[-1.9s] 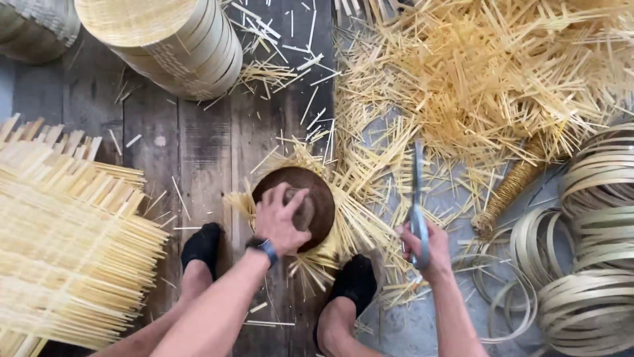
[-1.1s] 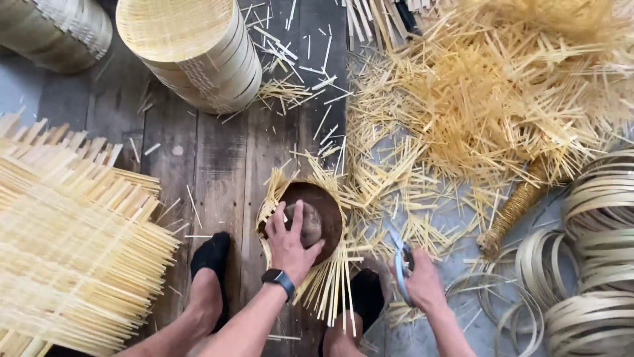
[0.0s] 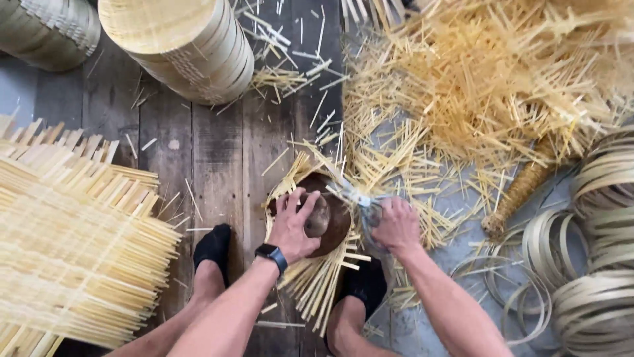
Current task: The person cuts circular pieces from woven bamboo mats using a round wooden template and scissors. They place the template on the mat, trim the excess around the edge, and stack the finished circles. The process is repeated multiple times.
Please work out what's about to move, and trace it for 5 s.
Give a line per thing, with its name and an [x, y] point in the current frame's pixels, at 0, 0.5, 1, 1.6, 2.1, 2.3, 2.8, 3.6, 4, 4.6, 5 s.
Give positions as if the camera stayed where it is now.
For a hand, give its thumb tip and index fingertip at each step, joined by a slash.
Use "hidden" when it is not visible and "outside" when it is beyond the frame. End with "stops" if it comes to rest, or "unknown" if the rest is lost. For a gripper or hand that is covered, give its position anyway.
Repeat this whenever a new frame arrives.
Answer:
grey metal scissors: [363, 203] [375, 204] [372, 202] [369, 205] [373, 205] [368, 204] [369, 204] [367, 203] [368, 206] [362, 204] [379, 209]
left hand: [314, 241]/[318, 194] [319, 242]/[319, 193] [326, 234]/[295, 188] [330, 235]/[300, 188] [326, 241]/[315, 192] [322, 246]/[320, 194] [319, 243]/[318, 196] [321, 241]/[311, 191] [321, 242]/[317, 191] [321, 243]/[319, 202] [320, 240]/[309, 191]
right hand: [379, 218]/[391, 206] [386, 213]/[391, 205] [387, 214]/[391, 205] [383, 220]/[392, 209] [384, 214]/[395, 207] [385, 215]/[390, 202] [388, 217]/[389, 210] [385, 217]/[386, 208] [382, 219]/[377, 197] [376, 215]/[376, 197] [377, 209]/[388, 201]

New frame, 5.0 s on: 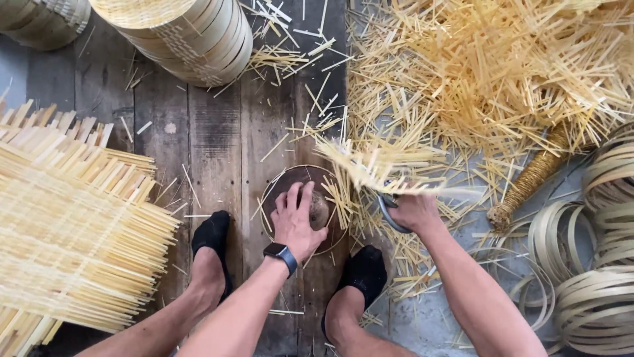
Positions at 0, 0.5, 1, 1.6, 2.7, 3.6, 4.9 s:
grey metal scissors: [384, 201] [364, 195] [353, 193] [410, 167] stops
round wooden template with knob: [306, 209] [305, 212] [305, 220] [305, 224] [304, 224] [325, 216] [393, 232]
round woven bamboo tray: [306, 209] [305, 212] [304, 222] [305, 224] [303, 224] [314, 198] [295, 138]
left hand: [324, 233]/[312, 183] [324, 235]/[319, 185] [295, 255]/[330, 225] [312, 181]/[307, 176] [269, 211]/[263, 207] [283, 235]/[283, 225] [272, 190]/[283, 179]
right hand: [383, 202]/[394, 193] [379, 208]/[392, 193] [374, 205]/[382, 190] [376, 206]/[384, 200] [345, 229]/[348, 230] [327, 242]/[357, 206] [409, 250]/[417, 220]

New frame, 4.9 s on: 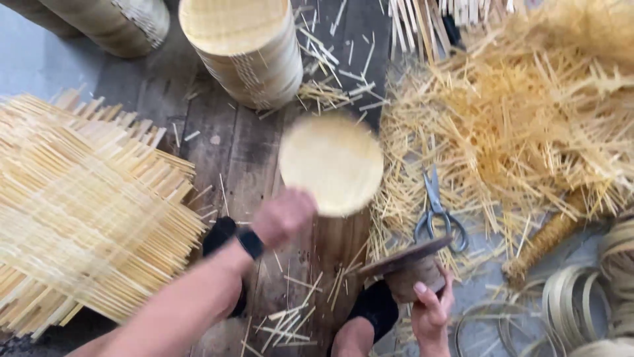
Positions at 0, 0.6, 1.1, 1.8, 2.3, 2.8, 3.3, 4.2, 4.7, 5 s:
round wooden template with knob: [409, 268] [407, 271] [357, 251] [330, 215] [338, 215] [342, 211] [363, 219] [350, 215] stops
round woven bamboo tray: [331, 165] [221, 5] [211, 8] stops
bundle of woven bamboo mats: [84, 210] [84, 210] [84, 210] [84, 210] [47, 226] [42, 221] [85, 211] outside [65, 185] [98, 175]
left hand: [302, 209]/[313, 201] [217, 60]/[233, 49] [312, 207]/[315, 201] [219, 219]/[214, 219] [169, 231]/[150, 229] [90, 240]/[51, 241] [18, 247]/outside outside/[0, 242] [102, 282]/[85, 304] [118, 204]/[136, 195]
right hand: [424, 289]/[434, 260] [420, 290]/[432, 262] [396, 269]/[381, 238] [369, 243]/[362, 252] [376, 243]/[366, 250] [382, 240]/[374, 247] [402, 248]/[390, 256] [386, 244]/[375, 255] [385, 245]/[375, 252] [387, 250]/[378, 256]

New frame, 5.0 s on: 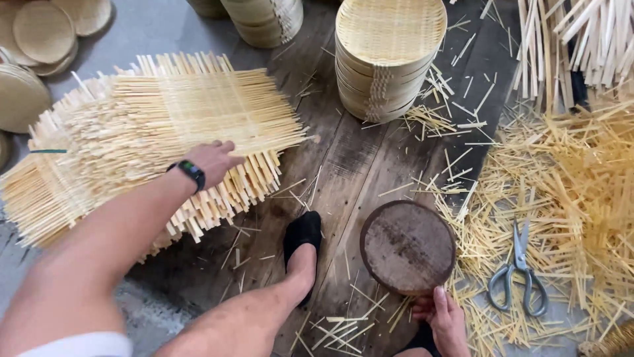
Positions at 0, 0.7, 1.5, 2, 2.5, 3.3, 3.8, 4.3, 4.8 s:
square woven bamboo mat: [208, 111] [208, 39] [407, 248] [405, 245] [403, 244] [405, 247] [400, 241] [400, 234] [400, 234]
left hand: [228, 166]/[242, 163] [268, 185]/[280, 183] [377, 291]/[385, 270] [375, 255]/[364, 223] [377, 261]/[367, 230] [373, 263]/[387, 244] [372, 283]/[405, 264] [374, 286]/[406, 260] [374, 285]/[405, 258]
right hand: [440, 294]/[426, 297] [438, 297]/[428, 299] [472, 297]/[456, 292] [449, 288]/[464, 281] [422, 284]/[447, 274] [422, 287]/[445, 273] [499, 330]/[510, 329] outside outside

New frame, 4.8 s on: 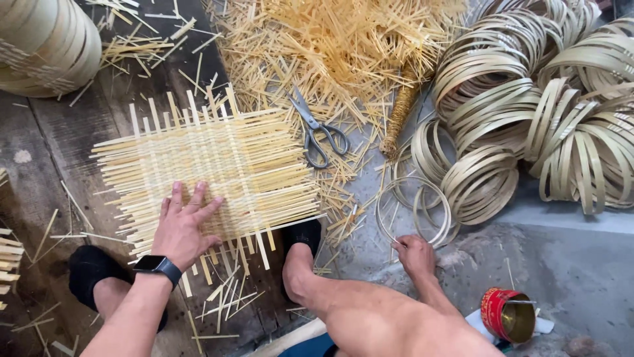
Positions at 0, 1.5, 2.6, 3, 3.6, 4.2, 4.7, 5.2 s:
square woven bamboo mat: [203, 180] [211, 188] [211, 188] [211, 188] [211, 188] [221, 175] [225, 195] [210, 176]
thin bamboo hoop: [413, 212] [181, 219] [202, 197] [203, 196] [202, 201] [207, 186] [214, 191] [198, 180]
left hand: [219, 242]/[221, 197] [114, 179]/[135, 187] [163, 203]/[156, 190] [168, 203]/[164, 197] [168, 206]/[164, 201] [204, 151]/[205, 146] [205, 149]/[209, 164] [209, 150]/[192, 142]
right hand: [396, 244]/[400, 241] [252, 140]/[254, 149] [261, 177]/[264, 170] [262, 175]/[266, 169] [264, 183]/[270, 173] [211, 253]/[194, 208] [226, 146]/[228, 148] [336, 123]/[338, 120]

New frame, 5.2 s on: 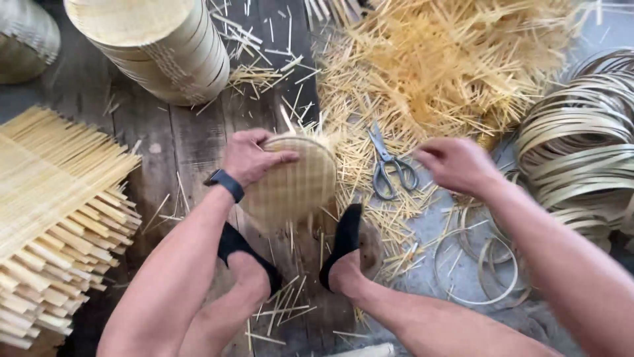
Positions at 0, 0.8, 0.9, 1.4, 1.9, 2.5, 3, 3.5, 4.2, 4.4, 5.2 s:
grey metal scissors: [386, 160] [378, 164] [381, 170] [380, 205] [353, 186] [356, 183] [356, 185] [353, 186] [353, 182] [346, 182] [341, 187]
round wooden template with knob: hidden [290, 193] [291, 191] [301, 182] [312, 190] [305, 192] [306, 190] [308, 196] [301, 192] [305, 196] [300, 198]
square woven bamboo mat: [290, 180] [297, 192] [299, 192] [301, 189] [311, 196] [303, 193] [300, 192] [304, 193] [298, 189] [303, 193] [300, 196]
thin bamboo hoop: [289, 182] hidden hidden hidden hidden hidden hidden hidden hidden hidden [300, 199]
left hand: [294, 158]/[280, 148] [315, 207]/[288, 167] [312, 207]/[295, 166] [322, 206]/[302, 162] [319, 213]/[318, 174] [313, 216]/[319, 176] [325, 207]/[291, 167] [319, 215]/[307, 167] [321, 218]/[314, 174] [318, 219]/[317, 180] [314, 219]/[311, 176]
right hand: [413, 150]/[414, 147] [385, 192]/[397, 174] [389, 190]/[398, 174] [375, 208]/[385, 197] [367, 198]/[376, 183] [371, 190]/[378, 182] [371, 189]/[375, 181] [365, 191]/[375, 180] [369, 184]/[372, 180] [370, 181]/[369, 177] [360, 193]/[364, 175]

